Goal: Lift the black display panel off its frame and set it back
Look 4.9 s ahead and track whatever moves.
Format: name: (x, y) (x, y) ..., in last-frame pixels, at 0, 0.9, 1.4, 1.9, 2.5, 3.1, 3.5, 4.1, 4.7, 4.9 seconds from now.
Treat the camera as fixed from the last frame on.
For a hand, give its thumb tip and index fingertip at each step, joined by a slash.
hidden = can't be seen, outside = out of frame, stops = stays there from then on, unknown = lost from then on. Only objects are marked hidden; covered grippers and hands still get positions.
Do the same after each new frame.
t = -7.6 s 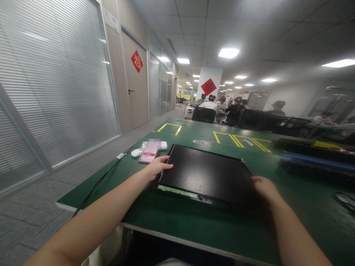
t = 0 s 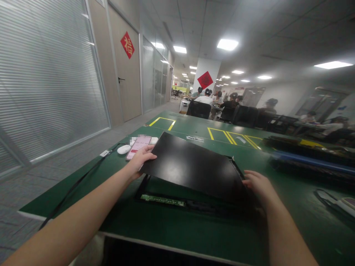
black display panel: (193, 167) (199, 171) (198, 171) (197, 172) (197, 173) (197, 174) (197, 176) stops
left hand: (157, 157)/(157, 148) (161, 163)/(160, 154) (163, 158)/(159, 156) (163, 161)/(165, 154) (162, 160)/(162, 155) (162, 160)/(161, 156) (162, 165)/(159, 161) (162, 166)/(159, 164) stops

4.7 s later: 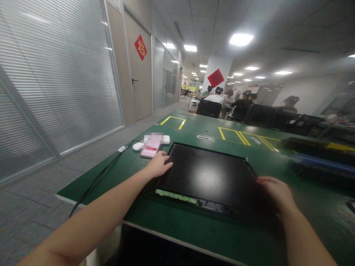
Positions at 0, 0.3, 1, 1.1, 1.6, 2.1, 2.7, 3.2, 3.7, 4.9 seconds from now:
left hand: (171, 163)/(170, 162) (172, 164)/(169, 162) (170, 191)/(181, 174) (168, 192)/(181, 175) (167, 189)/(184, 177) (172, 171)/(176, 163) (166, 163)/(171, 164) (166, 162)/(171, 162) (165, 163)/(172, 158) (172, 155)/(170, 148)
right hand: (261, 183)/(257, 180) (262, 184)/(257, 181) (251, 184)/(242, 178) (251, 184)/(242, 178) (251, 183)/(243, 179) (256, 181)/(252, 177) (258, 188)/(254, 185) stops

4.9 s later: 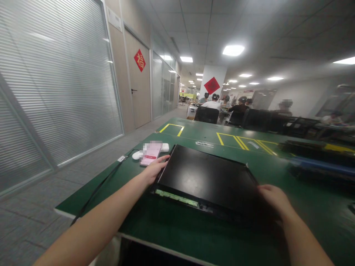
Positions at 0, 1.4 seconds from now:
left hand: (171, 163)/(169, 156) (177, 166)/(177, 157)

